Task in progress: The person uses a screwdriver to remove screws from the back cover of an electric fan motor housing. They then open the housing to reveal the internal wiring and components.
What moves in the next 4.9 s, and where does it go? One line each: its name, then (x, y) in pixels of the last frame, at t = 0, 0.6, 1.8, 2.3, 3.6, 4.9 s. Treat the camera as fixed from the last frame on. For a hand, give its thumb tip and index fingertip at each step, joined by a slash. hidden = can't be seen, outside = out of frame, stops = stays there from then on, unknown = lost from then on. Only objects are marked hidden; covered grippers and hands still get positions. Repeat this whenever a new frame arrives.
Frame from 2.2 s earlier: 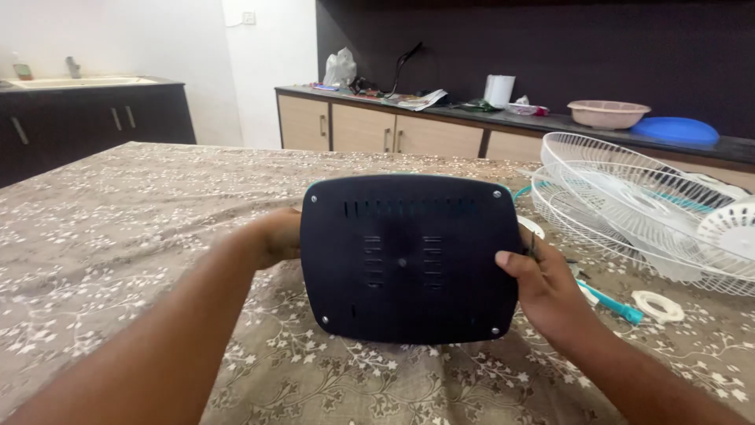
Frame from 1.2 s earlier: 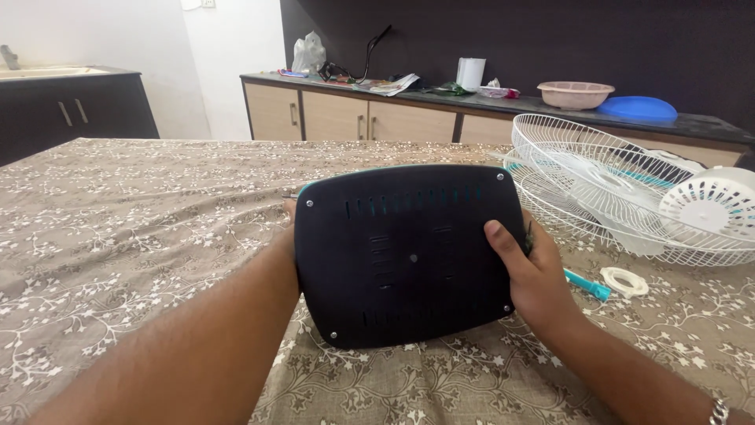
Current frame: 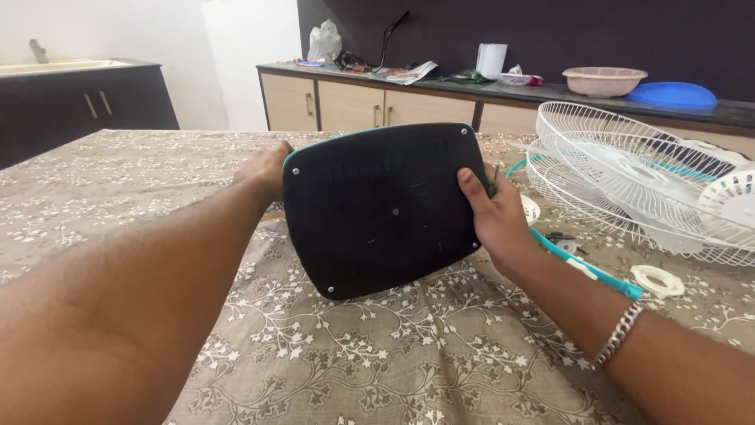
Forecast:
fan body with black base cover: (394, 211) (398, 211) (387, 197) (394, 202) stops
green screwdriver: (493, 185) (521, 191) (391, 139) (356, 155) (326, 164) hidden
left hand: (308, 179)/(290, 158) (305, 169)/(288, 138) (308, 157)/(297, 129) (332, 171)/(310, 136) (320, 163)/(316, 154) (318, 162)/(303, 142)
right hand: (466, 171)/(453, 169) (576, 127)/(540, 151) (382, 141)/(401, 109) (345, 164)/(352, 143) (307, 173)/(300, 135) (316, 175)/(301, 147)

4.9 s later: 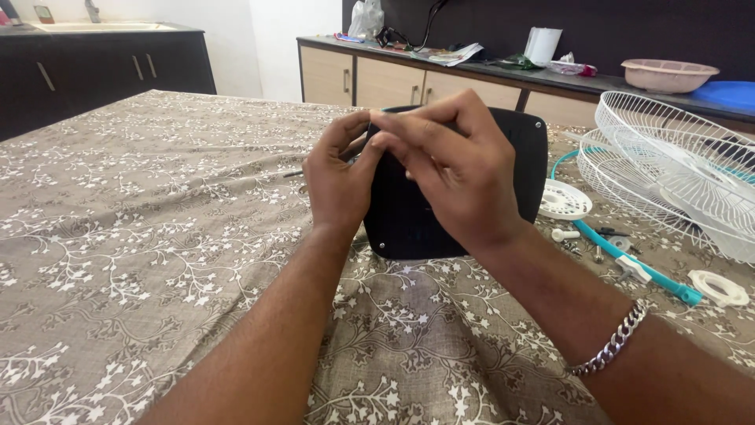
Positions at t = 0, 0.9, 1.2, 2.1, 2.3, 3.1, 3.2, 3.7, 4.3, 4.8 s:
green screwdriver: hidden (393, 126) (395, 126) hidden hidden (389, 130) (390, 128) (396, 120) (403, 111) (470, 125)
left hand: (380, 136)/(367, 115) (380, 132)/(369, 106) (378, 132)/(369, 108) (376, 136)/(370, 115) (374, 136)/(369, 115) (382, 138)/(373, 114) (382, 140)/(375, 111) (383, 136)/(372, 111) (384, 136)/(385, 110) (388, 128)/(371, 131)
right hand: (389, 143)/(381, 112) (395, 145)/(387, 106) (393, 134)/(379, 99) (383, 143)/(370, 116) (388, 147)/(365, 125) (398, 138)/(380, 116) (385, 147)/(378, 121) (389, 135)/(377, 115) (409, 122)/(425, 66) (473, 86)/(464, 67)

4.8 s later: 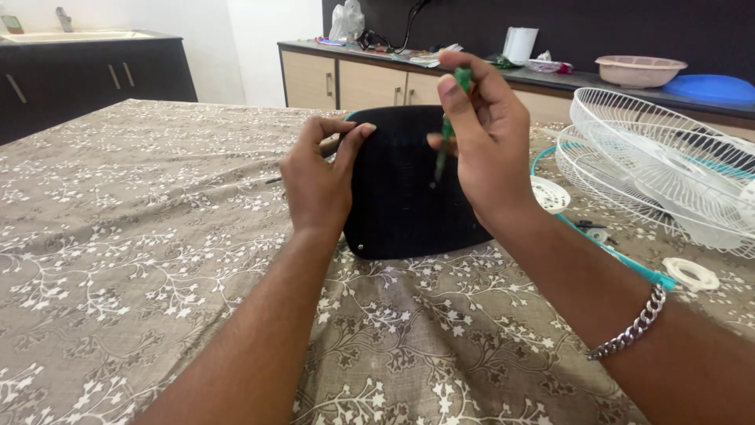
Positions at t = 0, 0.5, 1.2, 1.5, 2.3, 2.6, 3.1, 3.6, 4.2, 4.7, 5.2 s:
fan body with black base cover: (429, 182) (431, 181) (425, 182) (431, 183) (428, 181) (428, 181) (428, 181) (421, 181) (445, 152) (424, 134) (420, 134)
green screwdriver: (448, 125) (451, 201) (474, 234) (484, 227) (520, 198) (526, 210) (527, 234) (529, 225) (459, 179) (420, 207) (418, 213)
small silver screw: (360, 247) (360, 247) (360, 247) (360, 247) (360, 247) (360, 247) (360, 247) (360, 247) (360, 247) (360, 247) (378, 209)
left hand: (369, 129)/(352, 133) (367, 129)/(363, 119) (362, 117)/(339, 130) (375, 127)/(352, 131) (472, 197)/(467, 188) (492, 229)/(482, 211) (456, 156)/(428, 139) (382, 207)/(363, 210) (382, 157)/(388, 171) (350, 155)/(380, 166) (346, 153)/(376, 164)
right hand: (450, 86)/(441, 68) (432, 211)/(428, 190) (451, 236)/(452, 238) (454, 225)/(460, 234) (506, 191)/(480, 193) (504, 213)/(481, 217) (506, 258)/(494, 247) (510, 235)/(504, 238) (451, 182)/(442, 176) (411, 214)/(410, 205) (406, 217)/(411, 210)

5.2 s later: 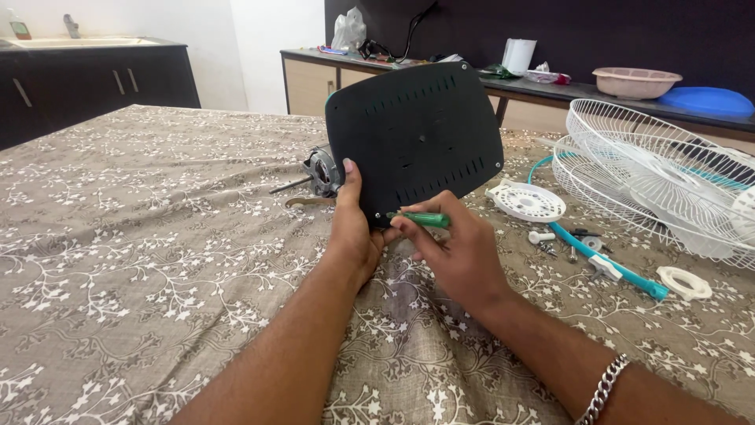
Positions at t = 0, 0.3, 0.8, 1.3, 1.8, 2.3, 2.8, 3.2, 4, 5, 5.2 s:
green screwdriver: (416, 218) (413, 220) (406, 213) (387, 214) (395, 218) (403, 221) (408, 219) (411, 218) hidden hidden (394, 219)
left hand: (345, 159)/(375, 170) (346, 162)/(376, 170) (354, 162)/(378, 179) (340, 165)/(372, 171) (345, 165)/(368, 173) (347, 163)/(366, 175) (351, 164)/(370, 176) (350, 164)/(374, 176) (348, 166)/(361, 181) (368, 167)/(370, 175) (362, 164)/(370, 175)
right hand: (404, 223)/(409, 216) (397, 227)/(404, 218) (404, 218)/(397, 188) (404, 228)/(387, 192) (394, 227)/(390, 208) (387, 236)/(392, 208) (395, 226)/(408, 210) (401, 224)/(399, 177) (385, 248)/(366, 225) (394, 229)/(379, 213) (400, 231)/(388, 208)

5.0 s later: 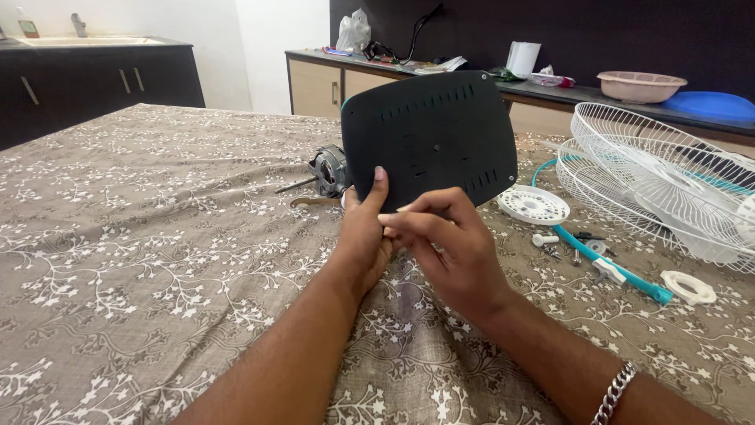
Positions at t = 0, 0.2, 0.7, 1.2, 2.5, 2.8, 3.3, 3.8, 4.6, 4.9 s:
fan body with black base cover: (434, 149) (431, 151) (434, 152) (433, 153) (440, 164) (441, 165) (444, 170) (443, 169) (408, 149) (412, 154)
green screwdriver: hidden (400, 222) hidden hidden (398, 225) (399, 227) (393, 226) (394, 227) (514, 240) (532, 209)
left hand: (374, 169)/(375, 177) (368, 166)/(376, 177) (367, 166)/(377, 178) (368, 169)/(376, 180) (365, 168)/(380, 180) (367, 169)/(376, 179) (370, 168)/(381, 179) (369, 169)/(365, 182) (341, 164)/(345, 177) (342, 161)/(346, 178)
right hand: (400, 231)/(385, 215) (406, 233)/(394, 210) (400, 236)/(394, 218) (409, 240)/(397, 222) (387, 232)/(402, 235) (384, 236)/(398, 237) (388, 248)/(386, 218) (386, 244)/(387, 223) (494, 260)/(493, 260) (495, 208)/(496, 215)

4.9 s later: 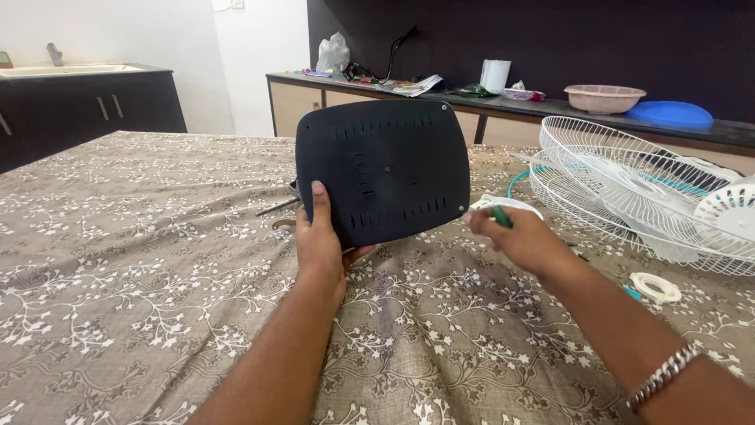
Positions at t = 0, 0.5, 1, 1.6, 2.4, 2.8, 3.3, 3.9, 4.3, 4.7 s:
fan body with black base cover: (386, 171) (387, 156) (360, 165) (368, 168) (370, 169) (373, 168) (377, 168) (375, 168) (381, 168) (383, 168)
green screwdriver: (504, 220) (477, 241) (469, 209) (495, 201) (490, 209) (485, 209) (479, 204) (478, 203) (467, 201) (471, 210)
small silver screw: (460, 208) (460, 208) (460, 208) (460, 208) (460, 208) (439, 217) (437, 224) stops
left hand: (316, 182)/(323, 196) (351, 193)/(352, 200) (408, 194)/(371, 195) (419, 206)/(399, 194) (419, 206)/(403, 199) (420, 207)/(403, 201) (422, 208)/(404, 201) stops
right hand: (468, 220)/(471, 227) (443, 203)/(441, 229) (495, 192)/(462, 210) (485, 201)/(490, 194) (472, 209)/(496, 208) (464, 212)/(485, 208) (458, 202)/(462, 172) (469, 204)/(477, 157) (464, 207)/(460, 170) (456, 216)/(457, 190)

